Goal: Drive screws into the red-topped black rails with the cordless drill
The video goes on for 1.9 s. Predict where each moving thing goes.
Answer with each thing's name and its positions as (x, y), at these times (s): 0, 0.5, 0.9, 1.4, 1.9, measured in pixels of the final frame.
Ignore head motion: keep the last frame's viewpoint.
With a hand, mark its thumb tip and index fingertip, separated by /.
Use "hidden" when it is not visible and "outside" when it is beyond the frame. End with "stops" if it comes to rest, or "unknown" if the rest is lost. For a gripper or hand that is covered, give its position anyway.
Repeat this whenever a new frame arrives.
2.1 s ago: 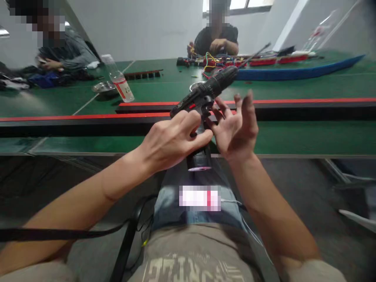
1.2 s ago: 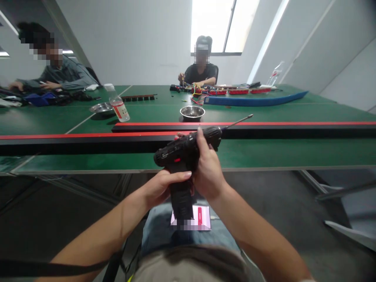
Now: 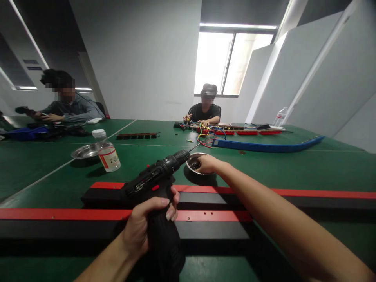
black cordless drill: (156, 196) (156, 194) (161, 198) (173, 210) (173, 206)
small dark screw: hidden hidden (212, 164) (246, 211) (242, 218)
left hand: (168, 201)/(176, 194) (167, 201)/(176, 194) (172, 206)/(182, 199) (182, 222)/(193, 215) (173, 219)/(191, 213)
right hand: (196, 172)/(198, 167) (198, 166)/(199, 167) (212, 165)/(212, 168) (250, 199)/(246, 206) (245, 204)/(243, 206)

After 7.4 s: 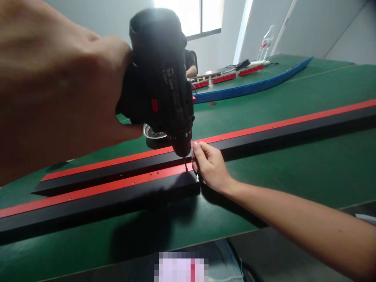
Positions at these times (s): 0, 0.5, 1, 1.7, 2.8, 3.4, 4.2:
black cordless drill: hidden hidden (91, 151) (68, 150) (85, 156) (81, 157) (90, 159)
small dark screw: hidden hidden hidden hidden (160, 130) (153, 135) (172, 130)
right hand: (194, 145)/(197, 161) (193, 144)/(197, 159) (184, 134)/(190, 137) (156, 137)/(160, 132) (158, 130)/(161, 132) (149, 134)/(160, 143) (169, 125)/(178, 137)

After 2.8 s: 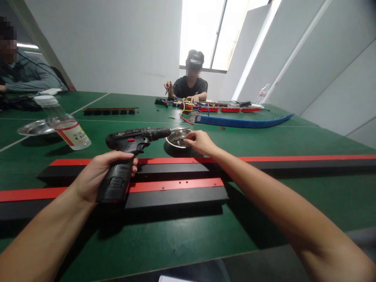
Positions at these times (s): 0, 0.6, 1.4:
black cordless drill: (126, 150) (128, 152) (134, 155)
small dark screw: (185, 141) (189, 145) (210, 145)
left hand: (133, 159)/(136, 161) (138, 161)/(133, 158) (143, 170)/(137, 163)
right hand: (184, 141)/(185, 143) (187, 144)/(191, 153) (211, 141)/(212, 152)

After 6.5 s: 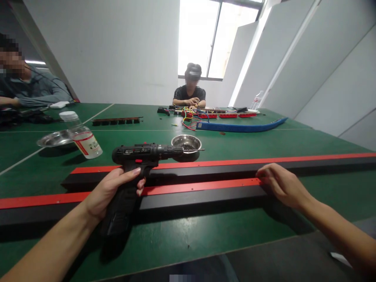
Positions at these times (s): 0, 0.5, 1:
black cordless drill: (134, 168) (127, 165) (124, 165)
red-topped black rail: (153, 199) (161, 198) (161, 198)
left hand: (143, 171)/(142, 180) (136, 170)/(134, 177) (135, 170)/(135, 173)
right hand: (263, 172)/(260, 176) (193, 147)/(193, 148) unknown

